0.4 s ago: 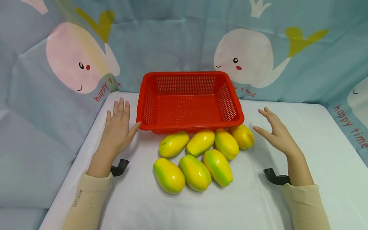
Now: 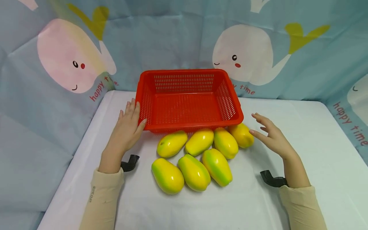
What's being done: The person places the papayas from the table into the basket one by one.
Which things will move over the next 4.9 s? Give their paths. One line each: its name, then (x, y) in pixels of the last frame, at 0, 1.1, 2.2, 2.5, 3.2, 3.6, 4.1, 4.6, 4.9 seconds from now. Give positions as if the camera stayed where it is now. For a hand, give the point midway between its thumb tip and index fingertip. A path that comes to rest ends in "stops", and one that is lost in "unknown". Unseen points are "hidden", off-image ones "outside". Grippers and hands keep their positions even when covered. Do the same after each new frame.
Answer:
yellow papaya: (242, 135) (244, 132) (250, 125) (256, 120) (260, 115) (247, 106) (226, 102) (216, 100) (212, 105)
right hand: (249, 123) (241, 128) (249, 121) (256, 117) (261, 112) (248, 104) (226, 99) (213, 97) (209, 103)

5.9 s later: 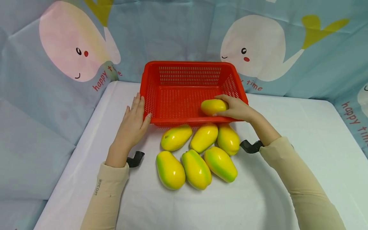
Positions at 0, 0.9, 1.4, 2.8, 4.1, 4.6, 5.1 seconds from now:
right hand: (211, 106) (210, 107) (216, 103) (234, 156) (224, 164) (221, 166) (217, 167)

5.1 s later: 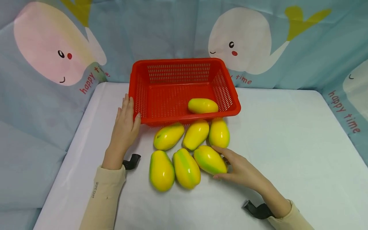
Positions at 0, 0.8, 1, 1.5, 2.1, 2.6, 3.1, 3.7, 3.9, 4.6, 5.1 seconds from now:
yellow papaya with green stripe: (210, 160) (214, 158) (214, 157) (220, 153) (227, 138) (228, 127) (224, 115) (212, 100) (209, 97) (193, 93) (191, 98)
right hand: (209, 163) (213, 159) (214, 159) (220, 154) (229, 139) (230, 128) (226, 116) (215, 99) (211, 96) (193, 93) (190, 98)

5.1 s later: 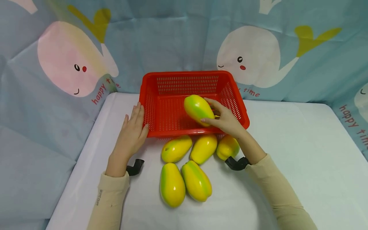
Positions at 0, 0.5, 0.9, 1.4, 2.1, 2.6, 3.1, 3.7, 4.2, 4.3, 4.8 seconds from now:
yellow papaya with green stripe: (200, 111) (194, 118) (194, 121) (194, 121) (195, 121) (200, 118) stops
right hand: (198, 110) (196, 117) (196, 119) (197, 119) (200, 116) (221, 116) (243, 133) (243, 141) (238, 142) (238, 141) (233, 141)

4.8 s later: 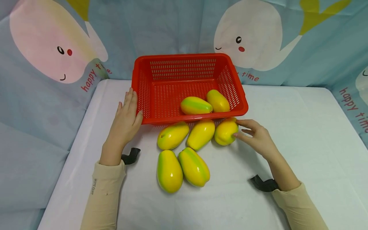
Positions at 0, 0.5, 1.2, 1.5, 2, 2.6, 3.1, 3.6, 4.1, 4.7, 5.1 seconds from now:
yellow papaya with green stripe: (227, 132) (226, 131) (231, 133) (234, 133) (237, 131) (243, 129) (252, 124) (260, 120) (267, 114) (257, 103) (239, 99)
right hand: (232, 128) (226, 131) (231, 132) (228, 131) (231, 129) (239, 126) (248, 120) (256, 115) (264, 110) (254, 99) (236, 95)

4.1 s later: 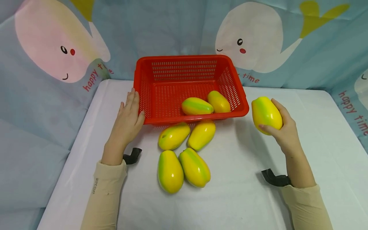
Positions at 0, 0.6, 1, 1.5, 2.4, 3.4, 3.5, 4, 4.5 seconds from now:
yellow papaya with green stripe: (267, 116) (257, 104) (240, 100) (220, 98) (189, 97) (177, 103) (177, 103) (177, 105) (176, 108)
right hand: (264, 111) (254, 101) (237, 97) (215, 94) (182, 93) (170, 97) (170, 98) (169, 103) (171, 105)

